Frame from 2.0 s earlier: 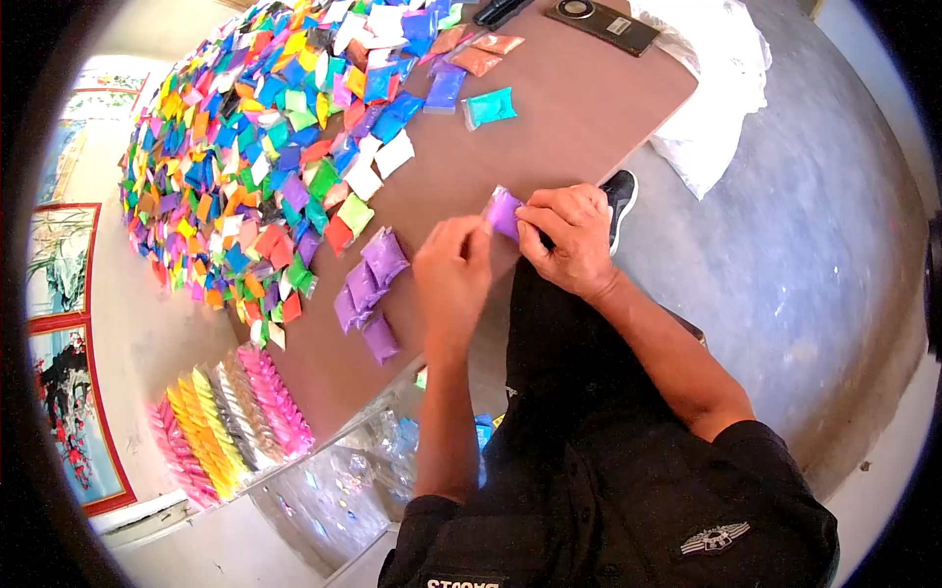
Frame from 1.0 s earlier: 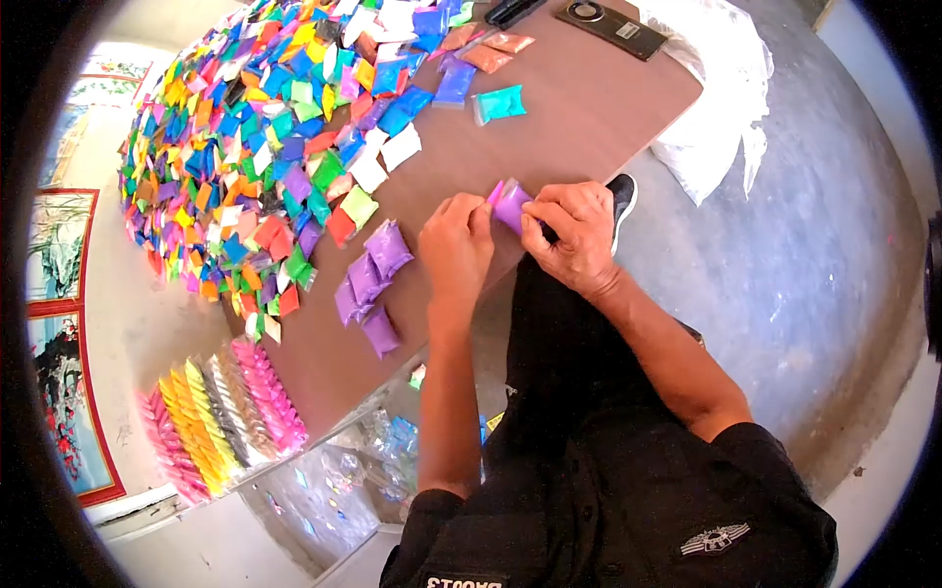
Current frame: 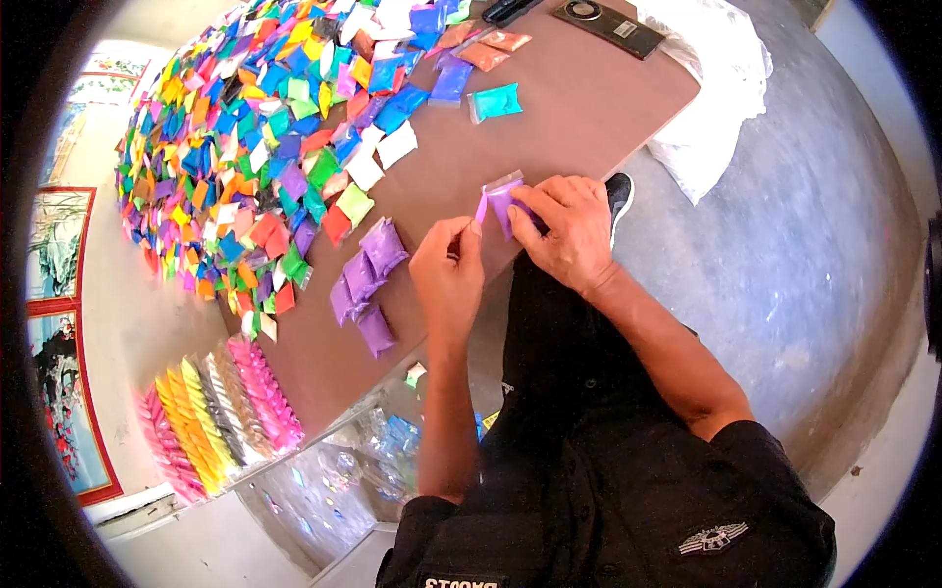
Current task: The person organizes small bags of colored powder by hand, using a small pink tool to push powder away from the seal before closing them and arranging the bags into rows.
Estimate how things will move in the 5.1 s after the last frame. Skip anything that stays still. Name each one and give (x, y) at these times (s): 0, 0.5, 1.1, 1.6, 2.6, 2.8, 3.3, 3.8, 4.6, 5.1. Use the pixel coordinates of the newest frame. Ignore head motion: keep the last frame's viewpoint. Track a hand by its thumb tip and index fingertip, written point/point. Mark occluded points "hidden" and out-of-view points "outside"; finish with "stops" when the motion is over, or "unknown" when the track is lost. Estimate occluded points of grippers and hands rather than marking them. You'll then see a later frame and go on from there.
small pink plastic tool: (481, 210) (497, 204) (498, 212) (482, 186) (495, 222) (480, 208) (493, 225) (468, 208) (487, 204) (482, 198)
left hand: (474, 226)/(472, 227) (485, 212)/(483, 213) (488, 224)/(483, 228) (477, 201)/(474, 203) (483, 236)/(482, 238) (475, 220)/(473, 226) (487, 235)/(484, 241) (463, 218)/(463, 225) (484, 214)/(478, 221) (478, 211)/(473, 218)
right hand: (526, 211)/(524, 196) (521, 207)/(517, 194) (521, 209)/(517, 196) (523, 208)/(522, 197) (515, 207)/(510, 195) stops

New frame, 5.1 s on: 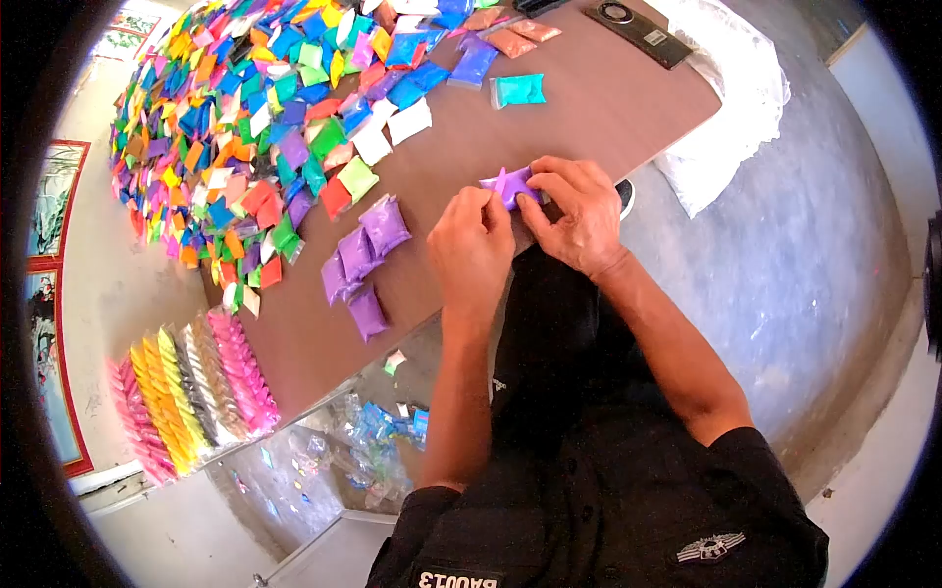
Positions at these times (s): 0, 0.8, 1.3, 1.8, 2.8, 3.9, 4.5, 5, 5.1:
purple powder bag: (511, 187) (507, 189) (497, 200) (498, 198) (499, 198) (357, 318) stops
small pink plastic tool: (500, 184) (461, 186) (296, 317) stops
left hand: (494, 197)/(488, 204) (455, 199)/(453, 204) (294, 325)/(295, 327) (290, 326)/(290, 328) stops
right hand: (532, 197)/(538, 182) (530, 195)/(538, 183) (513, 225)/(507, 190) (501, 238)/(492, 196) (497, 217)/(491, 187) (375, 338)/(348, 328) (380, 331)/(346, 324) (372, 315)/(341, 309) (350, 279)/(325, 270)

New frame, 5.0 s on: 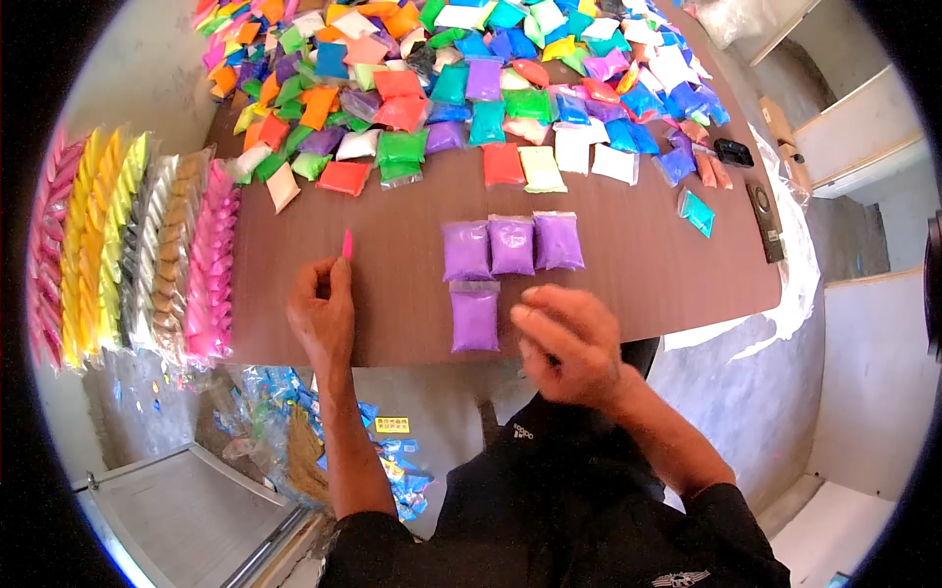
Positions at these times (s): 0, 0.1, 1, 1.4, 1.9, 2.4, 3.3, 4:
small pink plastic tool: (347, 247) (349, 248) (344, 248) (345, 247) (341, 246) (357, 253) (353, 269) (353, 269)
purple powder bag: (445, 137) (445, 137) (446, 132) (609, 200) (610, 292) (608, 299) (573, 398) (565, 385)
left hand: (341, 262)/(336, 266) (341, 262)/(337, 265) (334, 258)/(335, 263) (339, 258)/(338, 263) (337, 257)/(332, 263) (342, 261)/(335, 259) (582, 399)/(574, 407) (586, 404)/(579, 394)
right hand: (533, 333)/(521, 311) (546, 285)/(540, 260) (460, 138)/(461, 127) (628, 198)/(605, 189) (619, 297)/(613, 285) (615, 314)/(618, 289) (593, 409)/(611, 380) (588, 388)/(582, 379)

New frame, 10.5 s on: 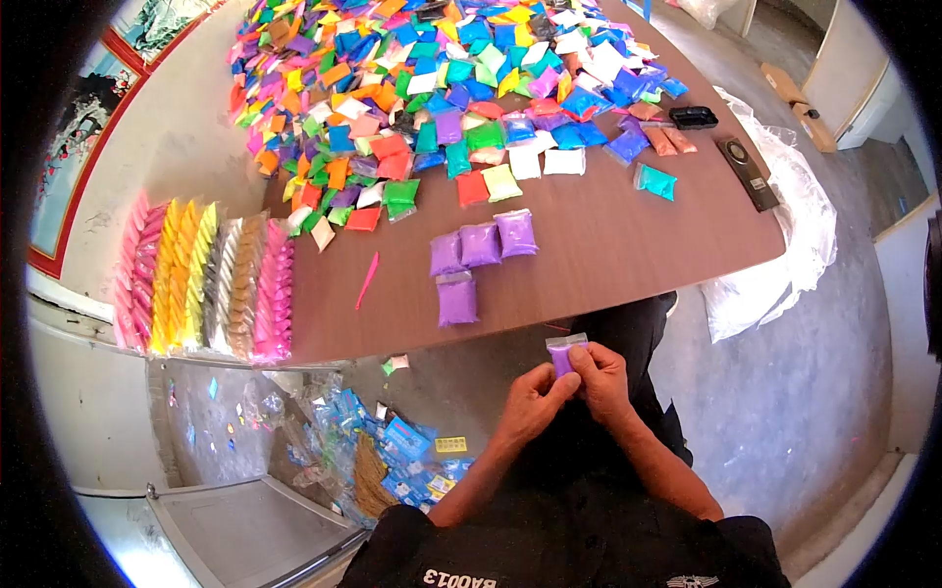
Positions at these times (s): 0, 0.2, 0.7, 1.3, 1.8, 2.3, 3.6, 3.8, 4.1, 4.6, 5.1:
purple powder bag: (567, 357) (562, 358) (563, 363) (556, 373) (559, 375) (560, 378) (451, 126) (450, 134) (457, 135) (461, 141) (451, 145)
left hand: (573, 378)/(573, 384) (564, 372)/(567, 380) (560, 368)/(556, 383) (553, 366)/(558, 365) (559, 367)/(561, 369) (559, 369)/(555, 374) (449, 135)/(446, 155) (451, 140)/(443, 159) (453, 145)/(449, 159) (457, 149)/(452, 163) (446, 144)/(450, 156)
right hand: (576, 350)/(566, 361) (570, 348)/(560, 360) (571, 352)/(557, 362) (564, 356)/(556, 364) (569, 357)/(560, 361) (570, 358)/(561, 361) (456, 113)/(451, 120) (457, 121)/(453, 132) (461, 131)/(460, 140) (463, 131)/(464, 144) (455, 137)/(456, 147)

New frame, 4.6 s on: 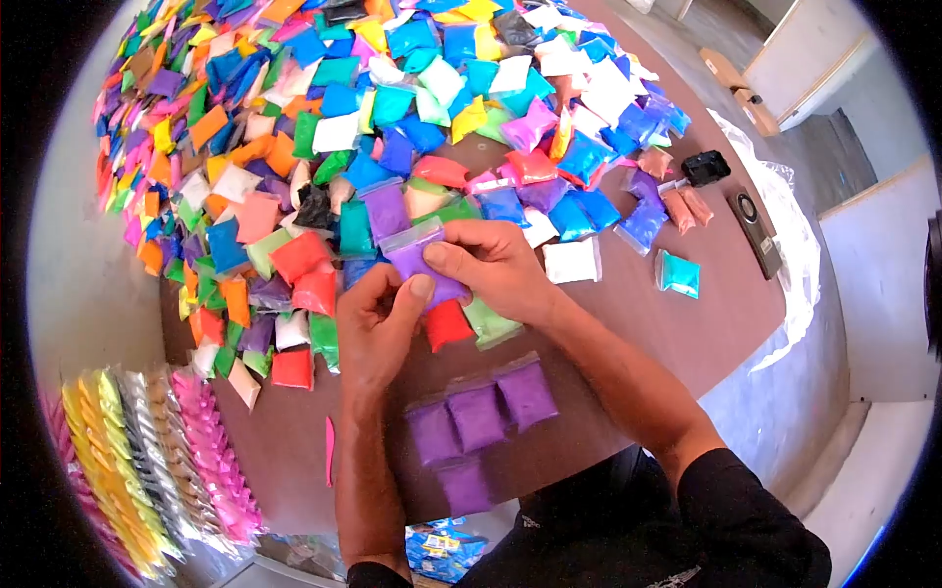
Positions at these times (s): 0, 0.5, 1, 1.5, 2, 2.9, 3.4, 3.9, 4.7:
purple powder bag: (424, 263) (411, 277) (408, 286) (417, 292) (412, 288) (421, 266) (416, 272) (419, 279) (413, 292)
left hand: (419, 279)/(414, 301) (401, 278)/(409, 292) (391, 284)/(389, 306) (392, 286)/(393, 289) (406, 293)/(395, 307) (425, 294)/(422, 295) (419, 289)/(416, 296) (408, 286)/(409, 294) (396, 284)/(398, 288)
right hand: (429, 253)/(430, 268) (418, 270)/(418, 277) (415, 285)/(424, 286) (416, 286)/(416, 277) (418, 282)/(417, 278) (426, 269)/(417, 257) (425, 275)/(419, 268) (425, 275)/(421, 273) (414, 291)/(413, 286)

